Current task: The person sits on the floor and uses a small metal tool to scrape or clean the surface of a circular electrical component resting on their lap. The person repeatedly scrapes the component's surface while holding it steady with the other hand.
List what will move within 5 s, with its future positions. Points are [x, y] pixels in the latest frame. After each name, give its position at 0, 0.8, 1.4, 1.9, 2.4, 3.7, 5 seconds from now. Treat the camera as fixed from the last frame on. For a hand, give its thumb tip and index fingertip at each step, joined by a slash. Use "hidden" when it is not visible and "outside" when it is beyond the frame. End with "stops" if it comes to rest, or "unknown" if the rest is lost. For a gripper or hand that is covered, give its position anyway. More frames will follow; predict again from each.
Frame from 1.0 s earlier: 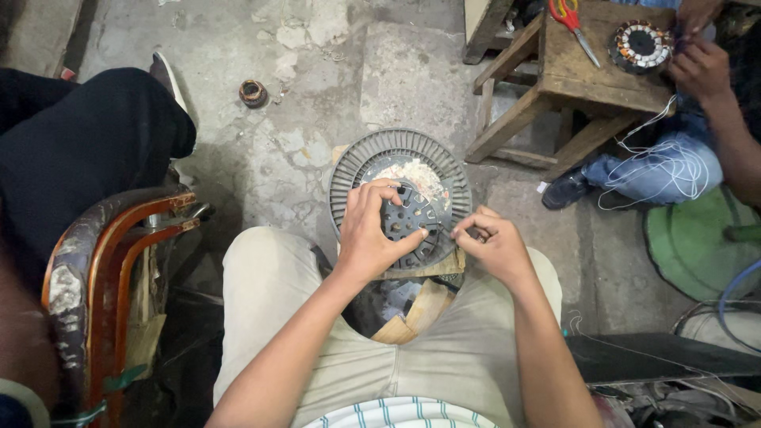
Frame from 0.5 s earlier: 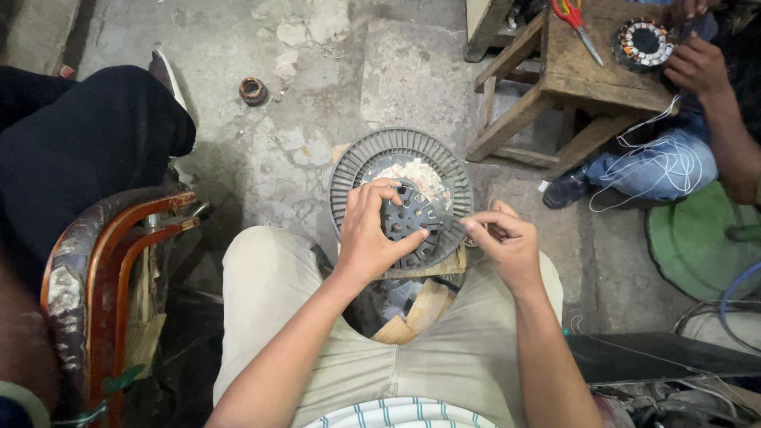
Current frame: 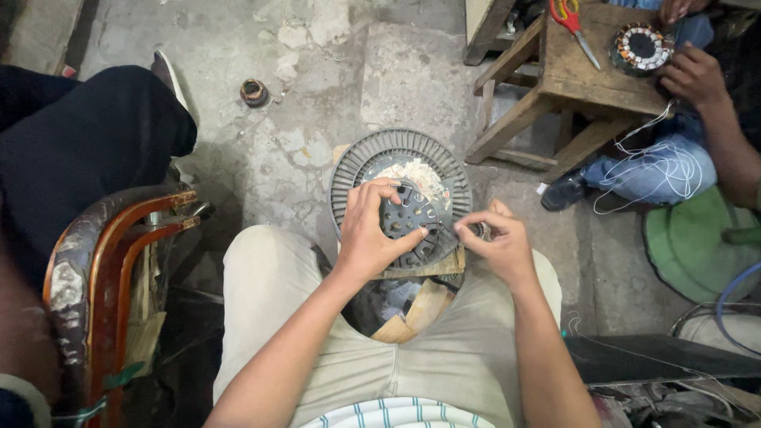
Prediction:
small thin metal tool: [448, 224] [441, 239] [435, 251] [441, 255] hidden hidden hidden
left hand: [422, 233]/[393, 200] [419, 235]/[392, 201] [421, 232]/[391, 199] [422, 232]/[391, 199] [417, 227]/[393, 199] [423, 230]/[402, 198] [436, 229]/[418, 188]
right hand: [458, 231]/[462, 224] [427, 257]/[420, 243] [444, 264]/[442, 255] [452, 268]/[449, 257] [427, 247]/[421, 234] [434, 215]/[433, 201] [445, 205]/[441, 198]

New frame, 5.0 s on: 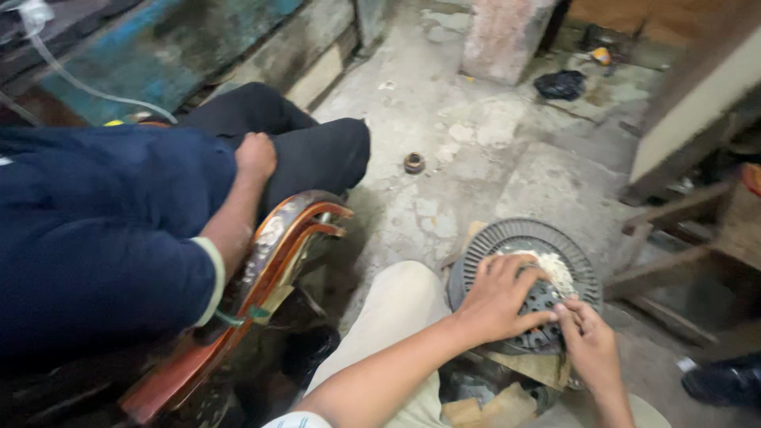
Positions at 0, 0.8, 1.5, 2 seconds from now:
left hand: [551, 319]/[544, 275] [566, 306]/[558, 295] [511, 298]/[497, 295] [524, 315]/[504, 310]
right hand: [560, 309]/[557, 302] [550, 298]/[549, 294] [555, 307]/[557, 304] [549, 313]/[553, 310]

